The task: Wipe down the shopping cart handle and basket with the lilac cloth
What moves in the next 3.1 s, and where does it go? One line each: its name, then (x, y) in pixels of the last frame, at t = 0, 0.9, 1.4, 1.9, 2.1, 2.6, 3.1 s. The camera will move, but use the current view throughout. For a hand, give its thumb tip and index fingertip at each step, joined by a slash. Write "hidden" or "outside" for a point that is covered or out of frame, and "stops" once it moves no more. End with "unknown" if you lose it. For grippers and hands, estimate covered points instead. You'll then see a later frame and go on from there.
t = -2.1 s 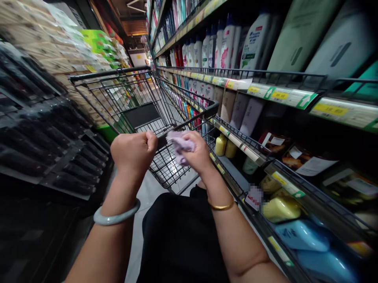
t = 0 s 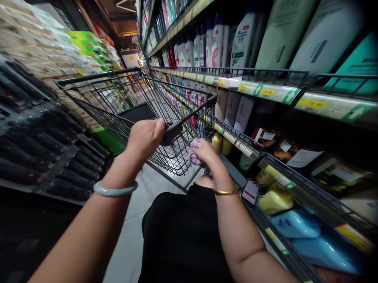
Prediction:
black wire shopping cart: (148, 116) (140, 121) (115, 132) (104, 135) (105, 133) (111, 136) (107, 137)
lilac cloth: (195, 152) (194, 145) (197, 142) (198, 140) (199, 136) (202, 135) (206, 140)
left hand: (161, 120)/(163, 132) (158, 128)/(150, 136) (172, 127)/(159, 135) (179, 123)/(168, 128) (167, 121)/(165, 120) (124, 125)/(117, 134) (143, 118)/(138, 125)
right hand: (194, 148)/(194, 145) (196, 143)/(196, 137) (197, 140)/(200, 135) (200, 140)/(200, 133) (202, 142)/(200, 135) (201, 140)/(201, 133) (206, 142)/(210, 134)

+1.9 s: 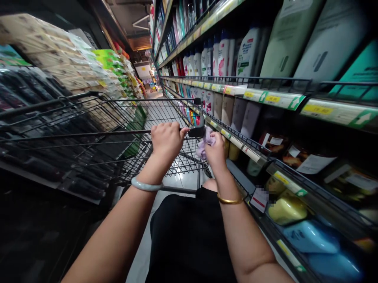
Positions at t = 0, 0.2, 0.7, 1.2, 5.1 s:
black wire shopping cart: (124, 138) (125, 136) (129, 139) (125, 139) (61, 175)
lilac cloth: (205, 144) (206, 140) (209, 139) (213, 144) hidden
left hand: (188, 128)/(177, 132) (177, 126)/(175, 125) (140, 130)/(133, 137) (156, 123)/(151, 129) (96, 154)/(94, 165)
right hand: (208, 144)/(207, 137) (209, 146)/(208, 139) (208, 144)/(208, 137) (213, 146)/(217, 139) unknown

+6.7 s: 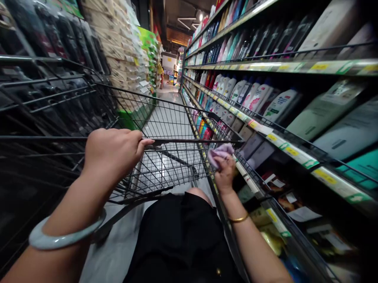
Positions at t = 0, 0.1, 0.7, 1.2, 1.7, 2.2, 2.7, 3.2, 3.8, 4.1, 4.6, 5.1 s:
black wire shopping cart: (139, 141) (141, 141) (149, 143) (146, 146) (146, 145) (148, 147) (146, 146) (144, 144) (152, 142) stops
lilac cloth: (219, 155) (212, 164) (191, 172) (160, 189) (143, 199) (140, 199) (173, 162) (182, 149) (207, 151) (215, 156) (202, 166) (181, 174)
left hand: (152, 139)/(136, 152) (152, 138)/(136, 153) (156, 137)/(139, 147) (167, 137)/(150, 144) (173, 138)/(156, 144) stops
right hand: (219, 170)/(213, 160) (214, 176)/(208, 166) (191, 177)/(191, 171) (163, 192)/(162, 184) (145, 203)/(144, 193) (139, 201)/(133, 194) (170, 171)/(168, 158) (178, 157)/(180, 147) (206, 157)/(209, 149) (214, 160)/(219, 152) (198, 171)/(202, 163) (180, 181)/(180, 170)

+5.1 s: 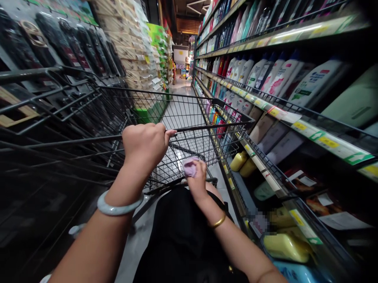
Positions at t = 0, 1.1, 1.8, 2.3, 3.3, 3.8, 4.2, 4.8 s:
black wire shopping cart: (154, 135) (151, 138) (147, 142) (137, 146) (124, 156) (123, 159) (123, 159) (126, 152)
lilac cloth: (190, 167) (189, 171) (211, 142) (198, 125) (155, 134) (153, 134) (152, 134) (148, 135)
left hand: (174, 130)/(160, 139) (174, 130)/(161, 138) (176, 130)/(164, 138) (111, 130)/(112, 138) (107, 140)/(108, 141) (105, 139)/(109, 141) (106, 139)/(109, 140) (103, 139)/(108, 143)
right hand: (189, 174)/(188, 163) (192, 175)/(188, 166) (205, 147)/(214, 138) (192, 129)/(198, 113) (135, 139)/(136, 145) unknown

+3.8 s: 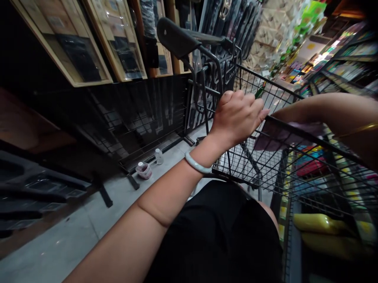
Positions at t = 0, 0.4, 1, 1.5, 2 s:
black wire shopping cart: (257, 132) (257, 132) (266, 128) (270, 128) (276, 128)
lilac cloth: (290, 126) (291, 126) (293, 125) (305, 130) (269, 139)
left hand: (271, 109)/(254, 111) (270, 109)/(253, 110) (267, 107)/(252, 112) (266, 106)/(251, 112) (265, 104)/(249, 112)

